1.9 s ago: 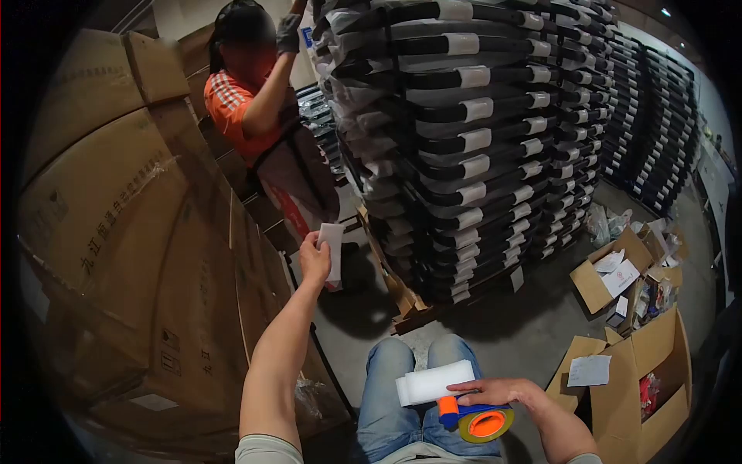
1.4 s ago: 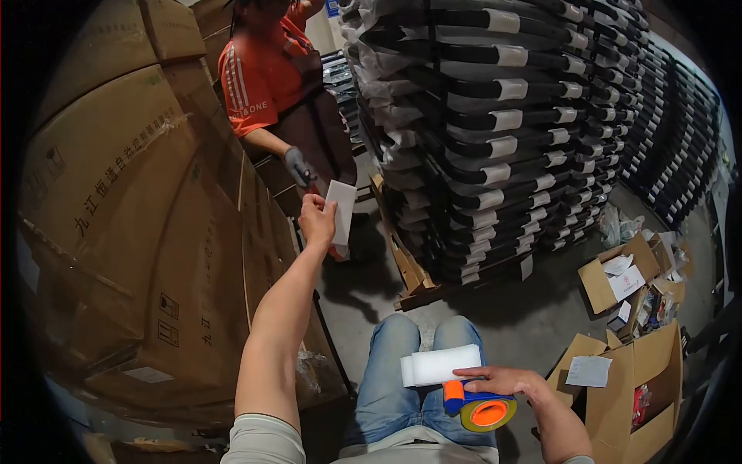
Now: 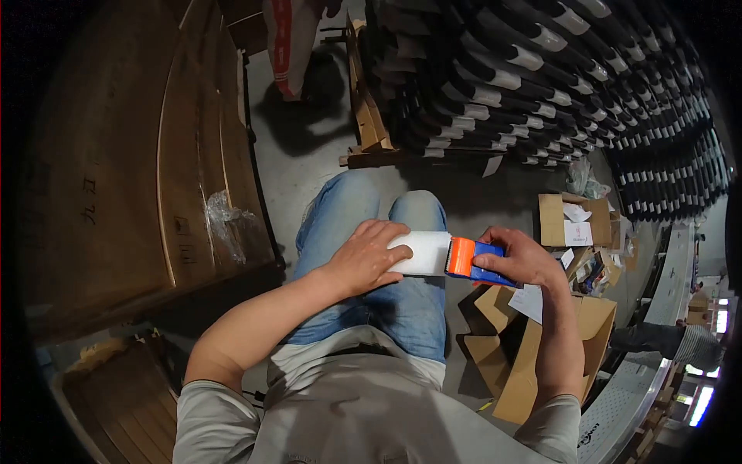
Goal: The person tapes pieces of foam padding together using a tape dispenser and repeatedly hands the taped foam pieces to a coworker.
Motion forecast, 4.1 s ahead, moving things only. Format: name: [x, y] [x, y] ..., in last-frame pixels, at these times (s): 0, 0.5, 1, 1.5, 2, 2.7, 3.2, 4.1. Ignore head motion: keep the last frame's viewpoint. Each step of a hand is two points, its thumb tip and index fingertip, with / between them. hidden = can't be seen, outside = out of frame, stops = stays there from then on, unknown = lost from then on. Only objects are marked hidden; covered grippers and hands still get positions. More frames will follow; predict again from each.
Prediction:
blue and orange tape dispenser: [481, 261] [442, 251] [462, 260] [484, 259] [484, 260] [502, 317] [445, 318] [448, 320]
white foam sheet: hidden hidden hidden hidden hidden hidden [429, 246] [355, 132]
left hand: [398, 276]/[407, 254] [406, 279]/[413, 254] [410, 278]/[416, 252] [411, 279]/[428, 258] [412, 279]/[428, 260] [417, 277]/[431, 256] [410, 265]/[427, 246] [344, 127]/[347, 124]
right hand: [475, 265]/[479, 250] [434, 255]/[458, 239] [449, 262]/[462, 246] [475, 264]/[488, 249] [473, 262]/[496, 249] [490, 316]/[493, 296] [432, 317]/[429, 268] [431, 310]/[424, 266]

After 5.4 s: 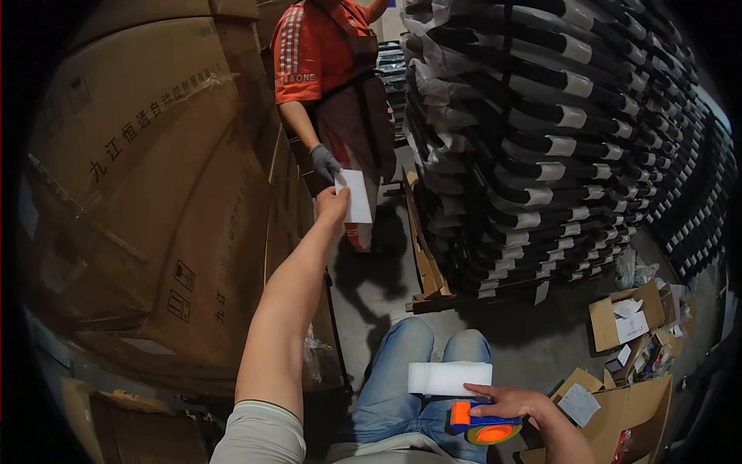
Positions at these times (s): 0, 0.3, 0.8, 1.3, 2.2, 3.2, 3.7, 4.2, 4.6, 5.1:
blue and orange tape dispenser: [486, 422] [483, 422] [482, 420] [509, 379] [483, 377] [515, 374] [514, 374] [504, 381] [536, 421] [475, 424]
white foam sheet: [354, 196] [362, 169] hidden hidden hidden hidden hidden hidden hidden hidden
left hand: [347, 189]/[346, 190] [353, 196]/[351, 200] [443, 398]/[451, 379] [451, 396]/[451, 376] [454, 398]/[455, 374] [452, 399]/[467, 379] [453, 399]/[466, 379] [459, 396]/[469, 379] [455, 391]/[468, 375] [444, 366]/[451, 359]
right hand: [475, 406]/[465, 401] [468, 413]/[466, 387] [471, 417]/[468, 386] [504, 382]/[506, 371] [468, 378]/[490, 366] [509, 377]/[521, 362] [505, 378]/[524, 361] [503, 381]/[510, 367] [521, 421]/[536, 412] [463, 409]/[450, 388]

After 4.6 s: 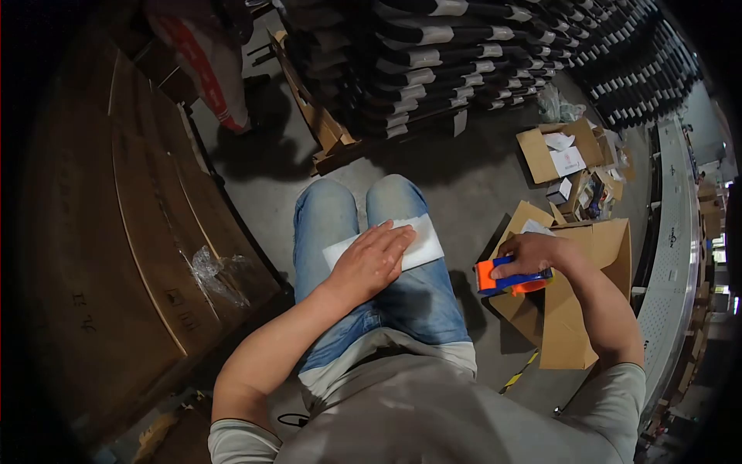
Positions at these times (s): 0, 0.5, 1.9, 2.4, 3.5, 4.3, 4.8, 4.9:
blue and orange tape dispenser: [511, 276] [444, 302] [434, 303] [435, 303] [439, 302] [496, 263] [445, 259] [440, 260]
stack of white foam sheets: [388, 249] [402, 257] [402, 257] [402, 257] [402, 242] [417, 223] [401, 218] [403, 220]
white foam sheet: hidden [385, 225] [317, 163] [186, 65] hidden hidden hidden hidden
left hand: [402, 262]/[411, 236] [375, 234]/[381, 221] [311, 126]/[310, 127] [171, 58]/[166, 64] [392, 255]/[381, 223] [406, 235]/[417, 191] [393, 243]/[387, 189] [392, 245]/[386, 195]
right hand: [495, 281]/[506, 264] [422, 286]/[393, 261] [403, 281]/[389, 265] [406, 277]/[389, 261] [412, 284]/[392, 267] [514, 216]/[469, 212] [465, 213]/[421, 209] [464, 211]/[418, 207]

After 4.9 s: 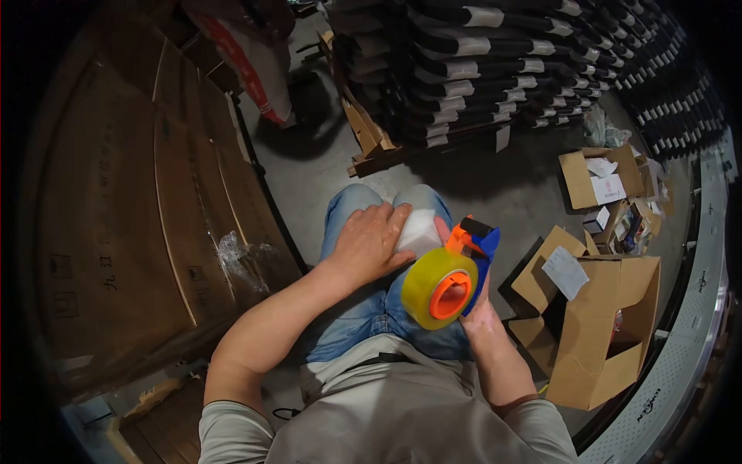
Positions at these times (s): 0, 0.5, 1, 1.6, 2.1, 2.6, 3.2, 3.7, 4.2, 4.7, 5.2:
blue and orange tape dispenser: [451, 277] [474, 292] [439, 297] [443, 281] [482, 284] [446, 245] [412, 261] [449, 248] [482, 240] [486, 242] [556, 287]
stack of white foam sheets: [410, 233] [413, 242] [404, 242] [404, 253] [409, 256] [397, 257] [397, 267] [402, 256] [403, 254] [403, 252] [402, 258]
left hand: [406, 255]/[405, 206] [400, 246]/[409, 217] [402, 256]/[404, 223] [411, 258]/[415, 229] [413, 263]/[411, 230] [392, 279]/[393, 246] [392, 279]/[385, 243] [398, 281]/[405, 248] [396, 278]/[413, 250] [414, 280]/[414, 254] [404, 281]/[403, 256]
right hand: [482, 231]/[437, 221] [504, 243]/[458, 231] [473, 240]/[431, 229] [477, 236]/[432, 225] [490, 261]/[476, 252] [435, 243]/[451, 227] [397, 258]/[413, 237] [435, 254]/[451, 229] [471, 244]/[488, 223] [474, 254]/[493, 227] [539, 293]/[556, 273]

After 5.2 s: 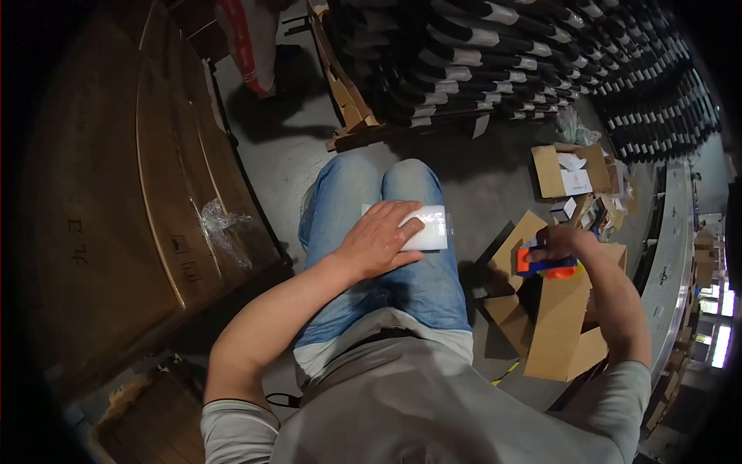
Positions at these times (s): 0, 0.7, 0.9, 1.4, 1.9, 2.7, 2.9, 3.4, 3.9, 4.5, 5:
blue and orange tape dispenser: [545, 261] [465, 286] [468, 284] [467, 282] [468, 282] [467, 281] [468, 280] [465, 278] [486, 254] [467, 220] [439, 226]
white foam sheet: hidden [452, 214] [429, 192] [326, 59] outside [261, 14] [250, 22] outside hidden hidden hidden
left hand: [417, 250]/[418, 223] [419, 221]/[426, 205] [400, 195]/[408, 184] [309, 60]/[313, 59] [252, 3]/[256, 7] [237, 16]/[236, 20] [228, 26]/[229, 27] [352, 108]/[343, 100] [410, 255]/[418, 221] [410, 255]/[416, 223] [411, 256]/[407, 216]
right hand: [532, 265]/[543, 249] [455, 282]/[433, 237] [453, 267]/[434, 229] [450, 260]/[431, 231] [450, 257]/[431, 233] [452, 259]/[432, 230] [453, 258]/[433, 230] [450, 258]/[431, 229] [493, 227]/[453, 218] [456, 218]/[465, 207] [420, 228]/[442, 208]

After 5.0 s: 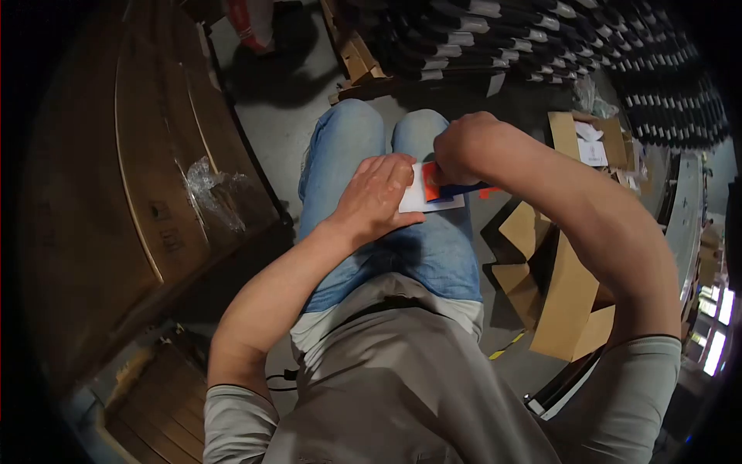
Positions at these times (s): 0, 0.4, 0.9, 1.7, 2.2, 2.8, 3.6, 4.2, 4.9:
blue and orange tape dispenser: [452, 183] [475, 181] [484, 180] [514, 182] [518, 181] [537, 222] [485, 247] stops
stack of white foam sheets: [419, 190] [417, 187] [425, 186] [419, 182] [422, 186] [423, 183] [438, 185] [431, 183] [431, 183]
white foam sheet: hidden hidden hidden hidden hidden hidden [452, 173] [290, 25] [256, 9]
left hand: [419, 216]/[416, 170] [415, 218]/[414, 175] [426, 215]/[449, 182] [430, 205]/[459, 177] [446, 214]/[466, 183] [442, 205]/[456, 173] [438, 190]/[456, 167] [280, 20]/[284, 12] outside/[243, 1]
right hand: [431, 184]/[456, 163] [458, 185]/[477, 159] [476, 183]/[486, 164] [507, 183]/[518, 164] [506, 180]/[521, 164] [522, 224]/[530, 210] [470, 234]/[457, 198] [464, 232]/[448, 192] [469, 231]/[452, 192]

